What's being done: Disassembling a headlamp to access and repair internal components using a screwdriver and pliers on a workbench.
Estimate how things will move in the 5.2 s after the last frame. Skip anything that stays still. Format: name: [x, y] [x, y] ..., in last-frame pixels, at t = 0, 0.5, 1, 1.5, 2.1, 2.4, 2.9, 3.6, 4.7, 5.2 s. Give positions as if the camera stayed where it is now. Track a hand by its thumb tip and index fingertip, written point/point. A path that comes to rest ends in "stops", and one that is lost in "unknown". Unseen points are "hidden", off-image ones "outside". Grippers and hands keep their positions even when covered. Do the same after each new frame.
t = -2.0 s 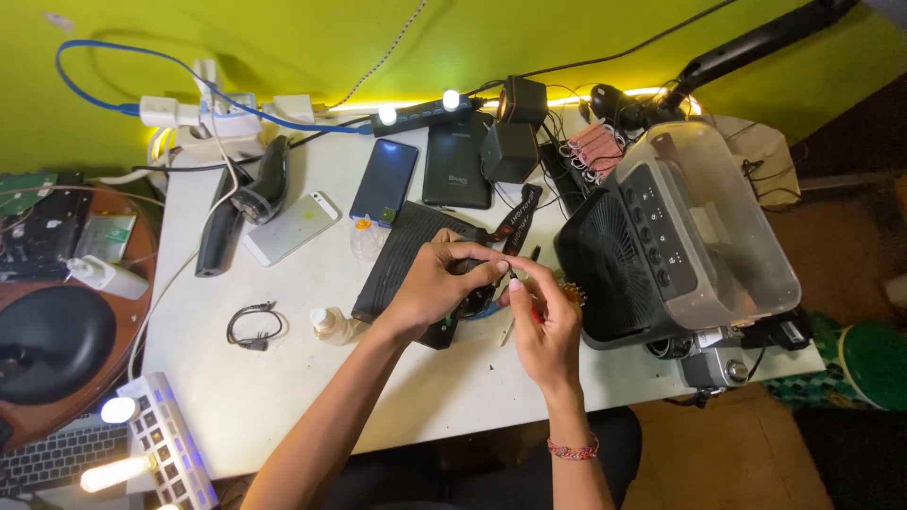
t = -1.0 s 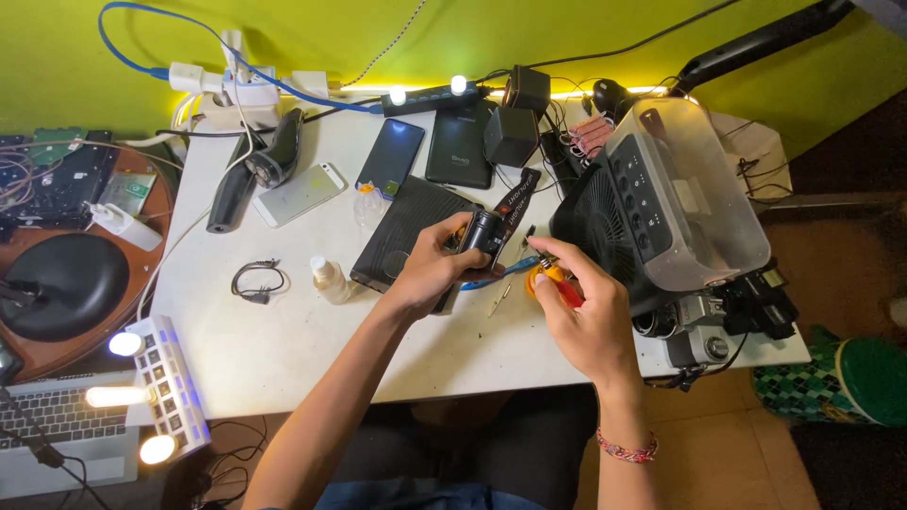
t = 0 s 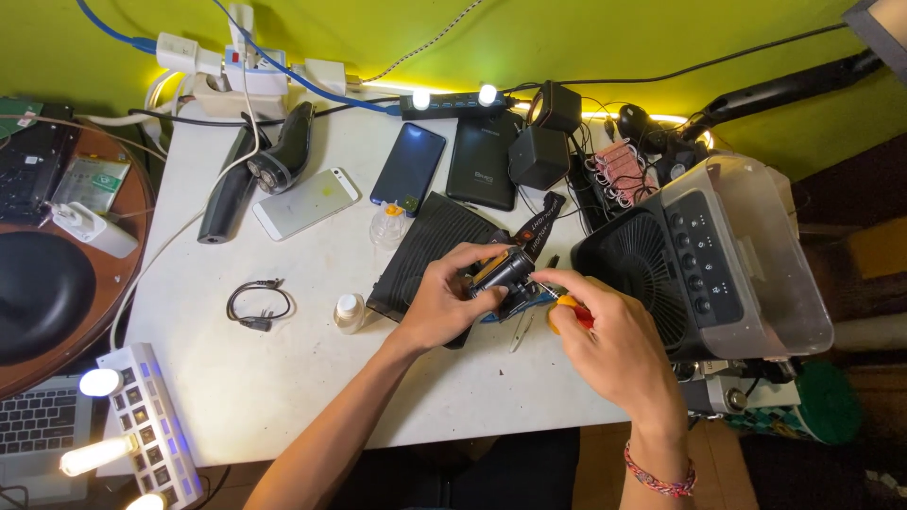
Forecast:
black headlamp body: [500, 273] [496, 271] [498, 263] [505, 266] [483, 257] stops
red and yellow screwdriver: [572, 306] [562, 304] [560, 293] [580, 298] [541, 282] [552, 285] [539, 281] stops
left hand: [504, 295]/[508, 245] [502, 292]/[503, 243] [500, 280]/[500, 235] [510, 280]/[509, 236] [489, 271]/[480, 231] [490, 272]/[479, 235] stops
right hand: [567, 313]/[534, 282] [556, 308]/[538, 275] [542, 302]/[562, 280] [551, 277]/[556, 280] [519, 285]/[545, 271] [523, 268]/[544, 291] [509, 278]/[543, 264] [520, 272]/[539, 274] stops

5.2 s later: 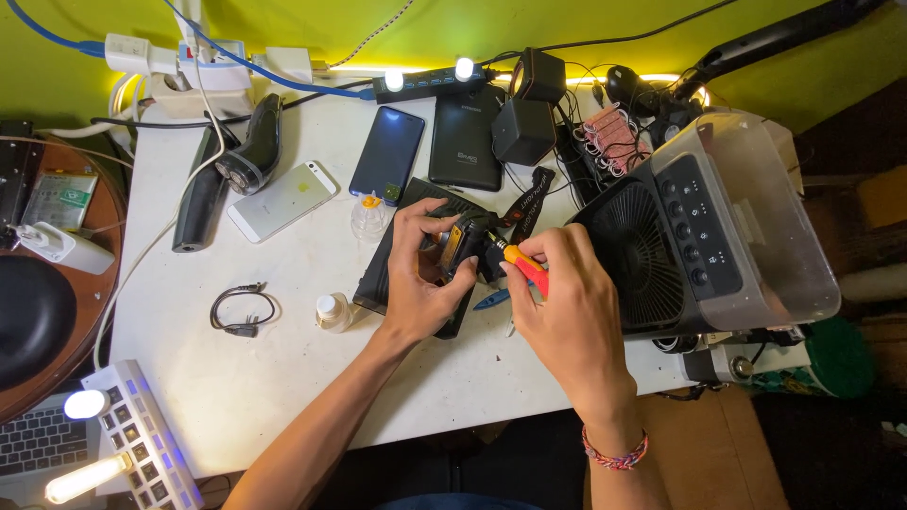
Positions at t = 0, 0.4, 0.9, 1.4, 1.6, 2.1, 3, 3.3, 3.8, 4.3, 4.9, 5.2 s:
black headlamp body: [466, 245] [466, 245] [466, 245] [465, 244] [466, 245] [457, 239] [456, 234] [449, 233] [443, 230] [442, 229] stops
red and yellow screwdriver: [524, 265] [522, 263] [526, 265] [525, 264] [533, 268] [510, 271] [503, 277] [498, 279] [496, 275] [495, 278] stops
left hand: [474, 257]/[454, 225] [474, 257]/[454, 223] [477, 260]/[457, 227] [476, 259]/[455, 226] [477, 260]/[458, 226] [467, 246]/[444, 210] [468, 243]/[450, 214] [461, 244]/[449, 224] [463, 241]/[442, 216] [467, 244]/[448, 214] [458, 242]/[447, 219] [458, 241]/[446, 219]
right hand: [503, 264]/[528, 256] [507, 264]/[522, 253] [507, 264]/[531, 264] [502, 260]/[524, 264] [502, 253]/[521, 257] [492, 268]/[507, 264] [480, 276]/[502, 273] [483, 277]/[496, 267] [473, 269]/[484, 265] [470, 268]/[488, 254] [476, 276]/[495, 280] [467, 269]/[488, 271]

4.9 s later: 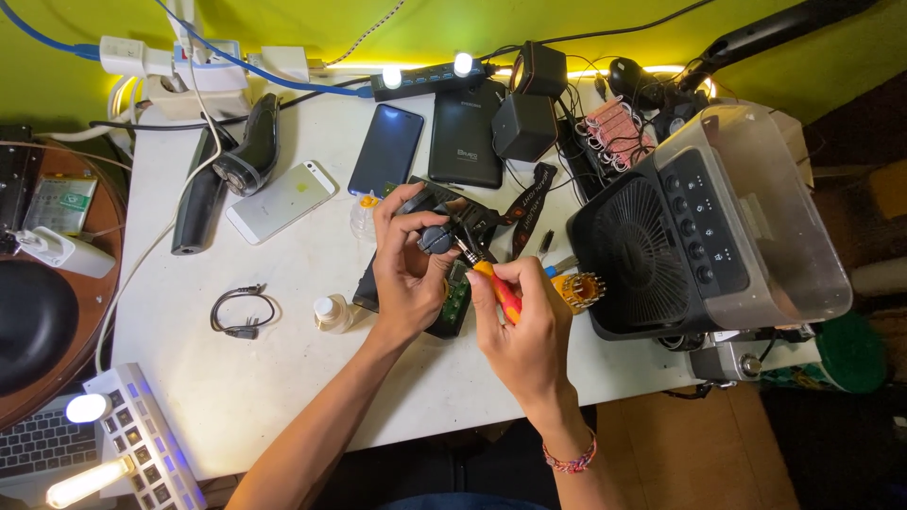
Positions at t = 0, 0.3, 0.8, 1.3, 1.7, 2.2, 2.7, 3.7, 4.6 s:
right hand: [474, 274]/[493, 279] [464, 268]/[486, 270] [467, 266]/[486, 274] [461, 261]/[478, 268] [458, 264]/[471, 265] [461, 264]/[474, 263] [466, 266]/[480, 260] [467, 266]/[479, 264] [469, 264]/[480, 269]

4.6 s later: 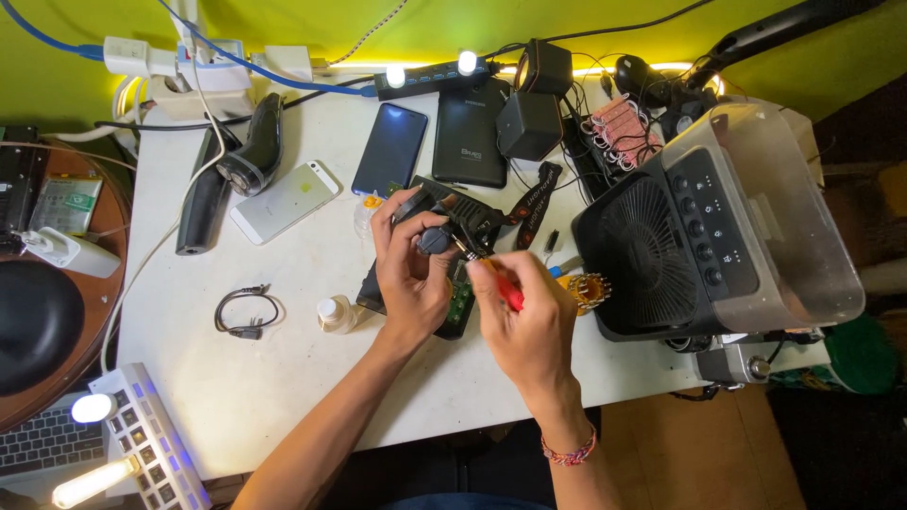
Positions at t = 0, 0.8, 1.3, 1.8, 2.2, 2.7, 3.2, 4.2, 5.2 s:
red and yellow screwdriver: [496, 279] [500, 283] [498, 282] [483, 286] [485, 281] [489, 286] [501, 281] [501, 279] [513, 296]
left hand: [446, 234]/[439, 217] [446, 235]/[436, 218] [446, 233]/[437, 217] [442, 235]/[422, 217] [440, 230]/[424, 220] [447, 236]/[433, 220] [450, 239]/[432, 211] [445, 237]/[430, 209] [429, 220]/[419, 198]
right hand: [473, 264]/[484, 269] [489, 263]/[489, 275] [485, 267]/[484, 280] [462, 279]/[476, 270] [477, 270]/[469, 284] [484, 269]/[470, 287] [494, 266]/[485, 280] [482, 267]/[495, 255] [490, 288]/[506, 277]

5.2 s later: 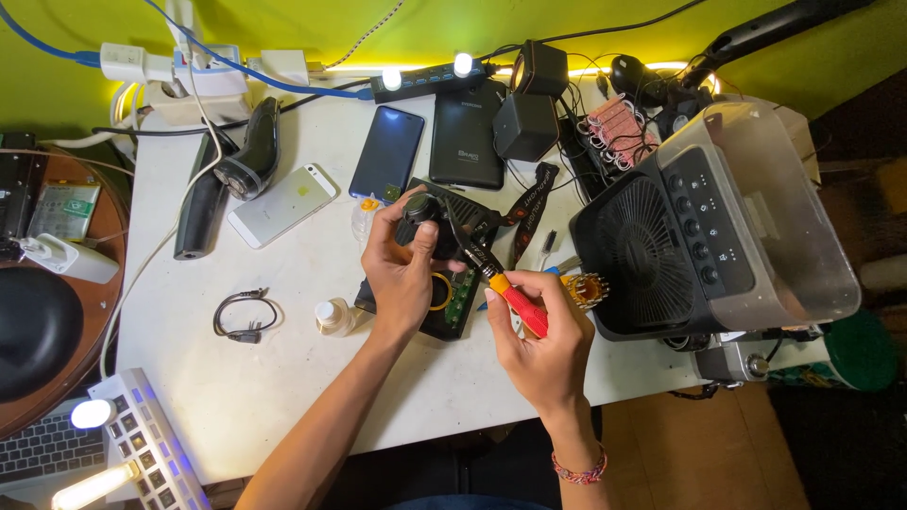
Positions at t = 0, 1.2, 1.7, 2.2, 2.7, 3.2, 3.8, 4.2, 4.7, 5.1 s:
black headlamp body: [427, 222] [486, 259] [461, 321] [473, 330] [499, 321] [495, 348] [475, 334] [479, 341] [477, 345] [480, 375]
red and yellow screwdriver: [512, 296] [553, 298] [525, 347] [532, 340] [592, 352] [592, 360] [603, 385] [596, 394] [583, 405] [580, 414]
left hand: [427, 221]/[418, 200] [493, 272]/[474, 233] [472, 329]/[447, 294] [471, 338]/[451, 304] [487, 333]/[485, 302] [489, 364]/[483, 322] [473, 358]/[454, 328] [477, 365]/[454, 335] [477, 369]/[456, 334] [478, 397]/[462, 344]
right hand: [489, 289]/[505, 278] [544, 296]/[543, 293] [505, 370]/[512, 358] [523, 346]/[519, 341] [567, 346]/[559, 347] [565, 358]/[557, 352] [570, 385]/[565, 377] [566, 391]/[560, 386] [554, 403]/[546, 395] [549, 409]/[541, 403]

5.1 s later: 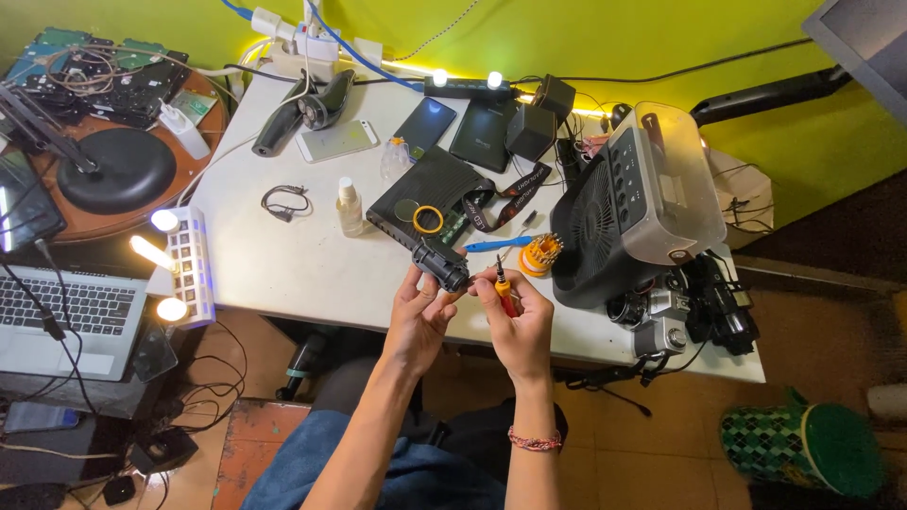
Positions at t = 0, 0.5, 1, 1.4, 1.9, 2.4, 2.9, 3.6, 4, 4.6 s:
black headlamp body: [441, 264] [448, 259] [448, 256] [444, 251] [437, 259] [421, 254] [413, 253] [421, 252] [429, 250] [429, 250]
red and yellow screwdriver: [505, 292] [506, 289] [500, 290] [502, 287] [520, 280] [495, 229] [491, 224] [505, 234] [511, 242] [509, 246]
left hand: [434, 271]/[434, 242] [443, 273]/[435, 255] [446, 270]/[433, 254] [437, 263]/[430, 248] [419, 253]/[446, 240] [400, 241]/[437, 235] [392, 227]/[440, 241] [385, 217]/[439, 252] [396, 215]/[447, 250] [403, 224]/[446, 244]
right hand: [482, 280]/[478, 279] [486, 283]/[481, 280] [483, 282]/[478, 281] [482, 274]/[477, 274] [502, 266]/[496, 264] [475, 220]/[469, 218] [470, 216]/[467, 219] [481, 225]/[480, 229] [486, 234]/[487, 239] [483, 237]/[484, 242]

